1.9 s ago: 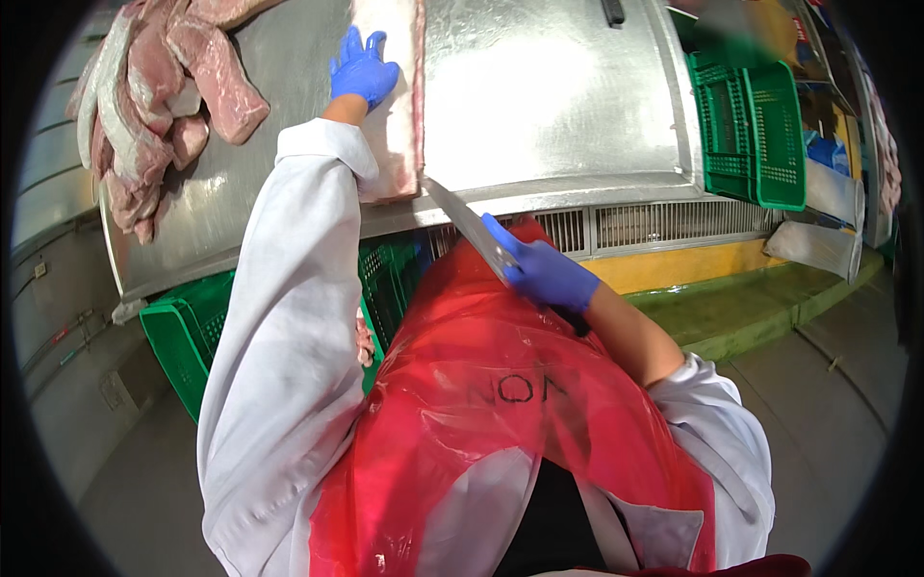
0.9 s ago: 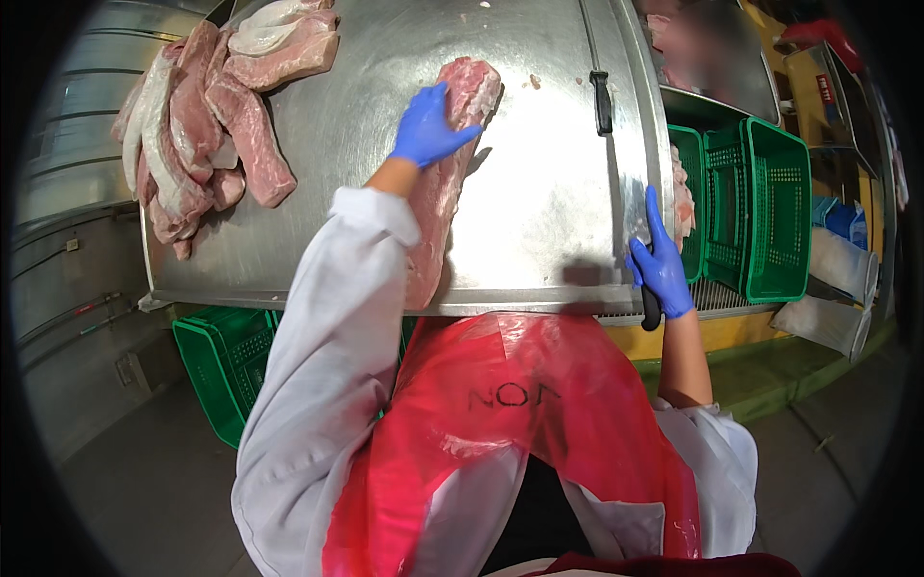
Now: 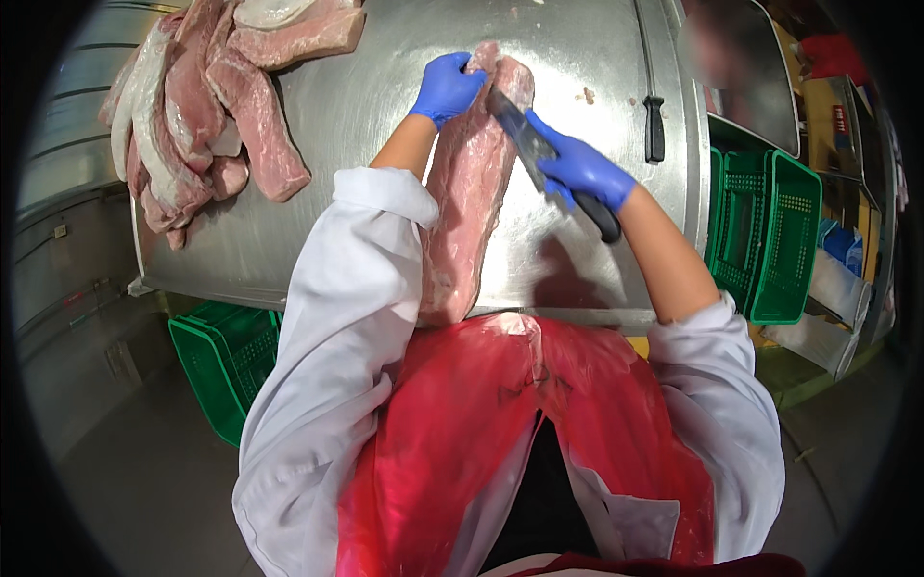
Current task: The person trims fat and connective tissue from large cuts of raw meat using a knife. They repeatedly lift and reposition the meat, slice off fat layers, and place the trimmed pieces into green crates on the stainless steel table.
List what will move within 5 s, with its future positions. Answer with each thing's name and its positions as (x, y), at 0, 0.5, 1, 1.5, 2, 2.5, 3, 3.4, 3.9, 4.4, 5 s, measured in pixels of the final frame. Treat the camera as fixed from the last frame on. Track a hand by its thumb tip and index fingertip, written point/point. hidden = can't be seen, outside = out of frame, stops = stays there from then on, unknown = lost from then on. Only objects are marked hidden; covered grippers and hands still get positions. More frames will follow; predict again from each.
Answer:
black-handled butcher knife: (549, 166) (471, 189) (489, 305) (432, 307) (481, 152) (498, 229) (536, 315) (482, 177) (460, 193) (491, 256) (472, 265)
large pork loin: (471, 185) (469, 189) (469, 191) (463, 204) (463, 204) (463, 204) (462, 202) (469, 190) (455, 200) stops
long strip of pink meat: (484, 65) (442, 128) (322, 254) (213, 385) (260, 418) hidden hidden hidden hidden hidden hidden
shorter strip of pink meat: hidden hidden hidden hidden hidden hidden hidden hidden hidden (419, 195) (401, 208)
left hand: (483, 77)/(473, 71) (435, 48)/(441, 46) (188, 176)/(184, 152) (134, 484)/(110, 451) (219, 442)/(207, 430) (248, 327)/(231, 315) (433, 165)/(424, 158) (443, 160)/(436, 165) (434, 161)/(436, 168) (402, 161)/(406, 166) (383, 175)/(388, 170)
right hand: (532, 152)/(522, 107) (478, 206)/(459, 163) (490, 301)/(457, 261) (443, 317)/(411, 282) (474, 169)/(475, 121) (488, 227)/(488, 175) (542, 330)/(536, 266) (481, 191)/(491, 136) (473, 216)/(458, 170) (489, 255)/(464, 208) (469, 269)/(452, 221)

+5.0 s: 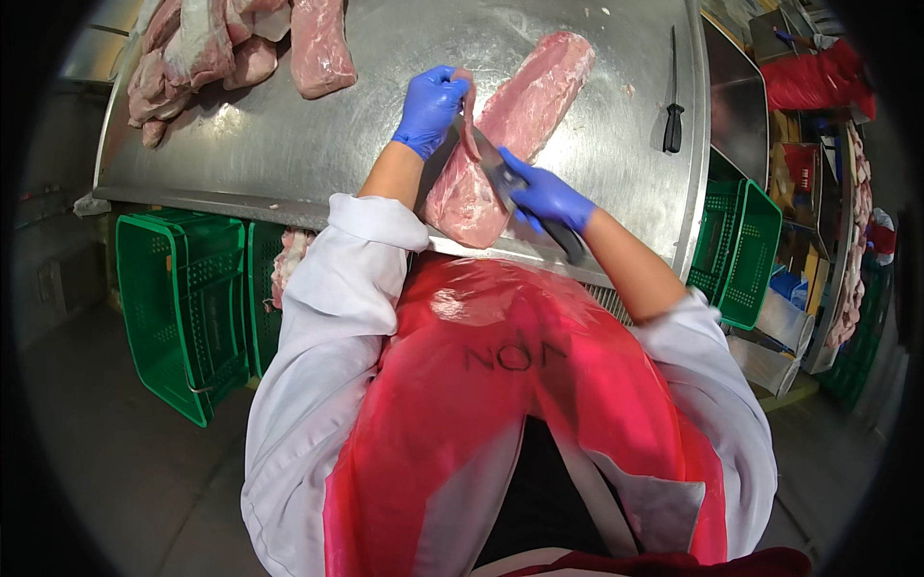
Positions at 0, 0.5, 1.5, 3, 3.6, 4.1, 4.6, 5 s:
black-handled butcher knife: (517, 193) (490, 196) (514, 210) (604, 121) (591, 129) (597, 176) (572, 268) (632, 247)
large pork loin: (510, 137) (510, 137) (510, 137) (591, 147) (599, 121) stops
shorter strip of pink meat: (469, 118) (450, 134) (243, 287) hidden hidden hidden hidden hidden
left hand: (466, 82)/(470, 81) (444, 83)/(447, 79) (176, 344)/(173, 333) (527, 190)/(502, 137) (517, 199)/(505, 159) (503, 152)/(497, 120) (526, 120)/(516, 112) (565, 169)/(541, 161)
right hand: (517, 195)/(504, 150) (493, 199)/(478, 153) (525, 223)/(502, 171) (600, 130)/(616, 94) (599, 144)/(594, 101) (601, 197)/(605, 152) (573, 283)/(585, 237) (617, 267)/(650, 228)

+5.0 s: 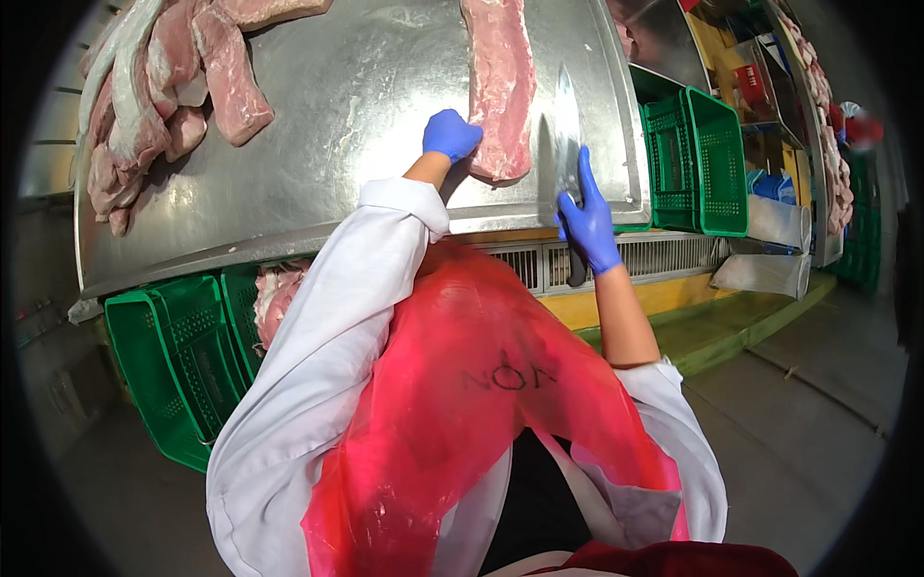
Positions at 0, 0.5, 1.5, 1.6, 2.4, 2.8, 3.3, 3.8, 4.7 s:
black-handled butcher knife: (570, 176) (510, 131) (486, 233) (486, 228) (509, 87) (503, 159) (503, 81) (478, 168) (543, 99)
small flap of meat and fat: hidden hidden hidden hidden hidden hidden (477, 72) (463, 78) (301, 106)
left hand: (486, 130)/(463, 132) (480, 134)/(476, 141) (434, 135)/(436, 142) (430, 134)/(431, 142) (267, 313)/(259, 302) (390, 86)/(385, 77) (475, 74)/(469, 82) (456, 68)/(454, 75) (295, 108)/(295, 112)
right hand: (562, 200)/(582, 151) (508, 139)/(525, 96) (500, 278)/(503, 219) (501, 266)/(503, 207) (508, 88)/(504, 55) (511, 169)/(511, 120) (506, 104)/(515, 59) (486, 187)/(492, 138) (536, 110)/(555, 74)

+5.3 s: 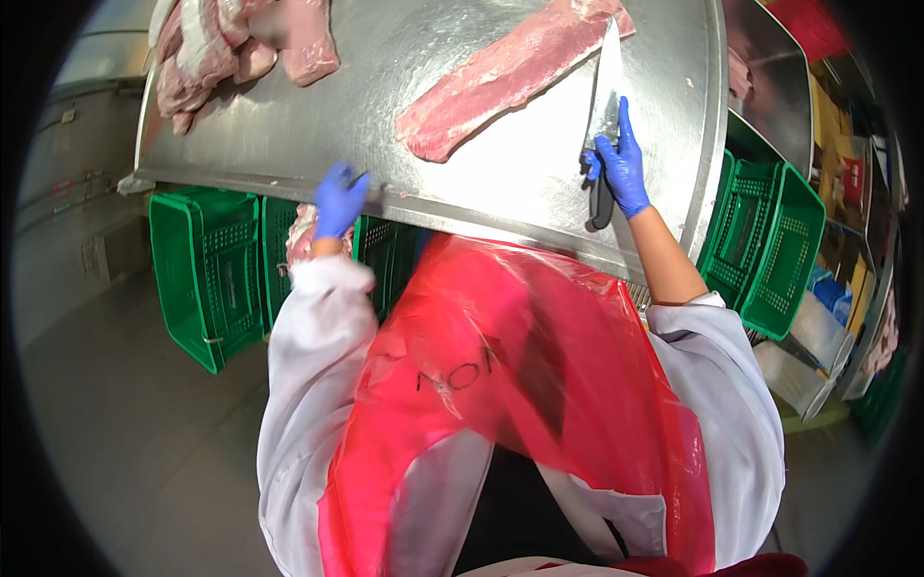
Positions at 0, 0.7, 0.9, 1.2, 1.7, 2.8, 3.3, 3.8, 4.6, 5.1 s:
black-handled butcher knife: (602, 127) (544, 94) (530, 85) (524, 91) (503, 86) (412, 105) (411, 81) (394, 86) (399, 90) (420, 121)
large pork loin: (513, 72) (512, 66) (511, 61) (508, 56) stops
small meat scrap: hidden hidden hidden hidden hidden (396, 79) (277, 213) hidden hidden hidden
small ragged meat scrap: hidden hidden hidden hidden hidden hidden hidden hidden (391, 101) (378, 126)
left hand: (364, 177)/(349, 168) (443, 124)/(436, 123) (446, 112)/(444, 109) (433, 96)/(432, 92) (431, 85)/(426, 80) (396, 79)/(387, 83) (277, 210)/(272, 217) (300, 186)/(291, 184) (402, 99)/(398, 103) (337, 153)/(337, 154)
right hand: (597, 141)/(623, 103) (548, 112)/(556, 62) (530, 101)/(539, 53) (526, 106)/(534, 59) (504, 98)/(511, 50) (415, 115)/(411, 77) (427, 94)/(404, 59) (415, 87)/(391, 80) (432, 93)/(393, 74) (441, 127)/(415, 95)

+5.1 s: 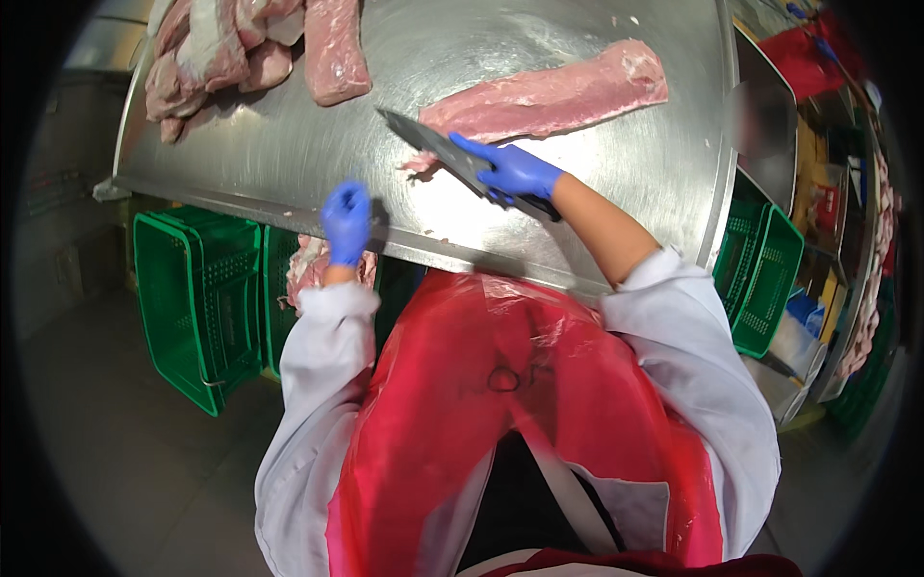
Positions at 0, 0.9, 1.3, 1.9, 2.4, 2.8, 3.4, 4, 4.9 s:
black-handled butcher knife: (465, 164) (559, 240) (633, 243) (687, 312) (708, 302) (700, 289) (678, 232) (668, 221) (634, 202)
large pork loin: (549, 98) (549, 98) (561, 85) (596, 156) (600, 167) (604, 149) (592, 141) (591, 155) (582, 138)
left hand: (366, 187)/(366, 188) (340, 250)/(339, 226) (536, 112)/(527, 63) (585, 179)/(587, 167) (665, 214)/(671, 202) (677, 180)/(677, 164) (678, 172)/(667, 157) (688, 167)/(678, 158) (723, 182)/(714, 180)
right hand: (488, 174)/(460, 135) (579, 247)/(554, 211) (632, 270)/(651, 227) (679, 323)/(704, 298) (698, 318)/(722, 297) (691, 301)/(714, 278) (673, 240)/(697, 210) (668, 226)/(681, 192) (628, 198)/(628, 182)

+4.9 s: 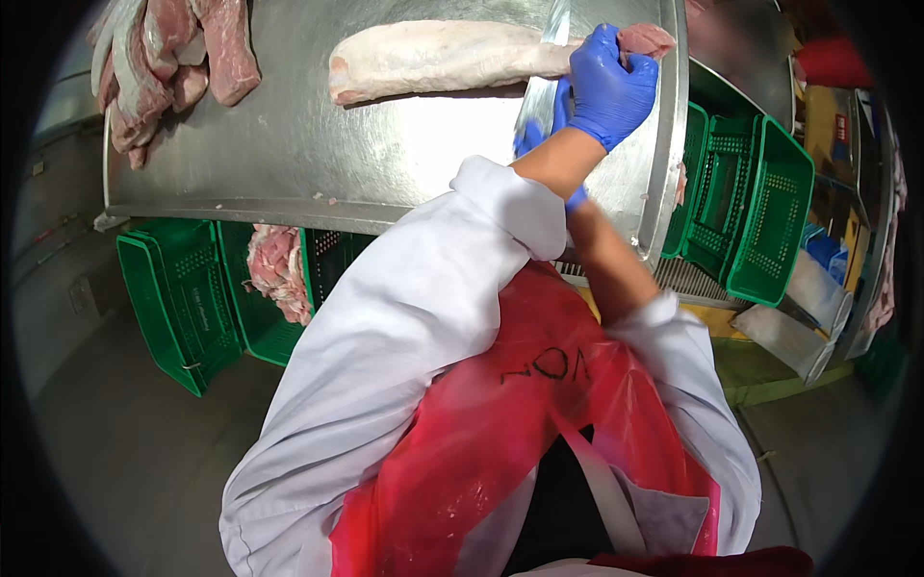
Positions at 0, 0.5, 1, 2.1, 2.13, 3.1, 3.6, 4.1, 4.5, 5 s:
black-handled butcher knife: (541, 115) (511, 116) (481, 78) (374, 112) (366, 134) (527, 248) (543, 205) (522, 166) (524, 156) (477, 181)
long strip of white fat: (577, 55) (583, 41) (577, 29) (552, 28) (546, 26) (393, 150) (388, 167) (336, 169) (285, 175) (374, 145)
left hand: (638, 56)/(624, 57) (654, 30)/(637, 37) (673, 37)/(660, 29) (697, 24)/(692, 21) (697, 12)/(693, 11) (286, 195)/(278, 190) (457, 151)/(457, 146) (423, 93)/(423, 85) (223, 182)/(226, 167) (406, 146)/(404, 140)
right hand: (526, 111)/(531, 94) (506, 88)/(526, 50) (468, 80)/(478, 59) (368, 121)/(388, 72) (363, 146)/(382, 93) (551, 266)/(516, 211) (562, 228)/(544, 174) (545, 182)/(519, 136) (544, 194)/(534, 138) (505, 201)/(474, 153)

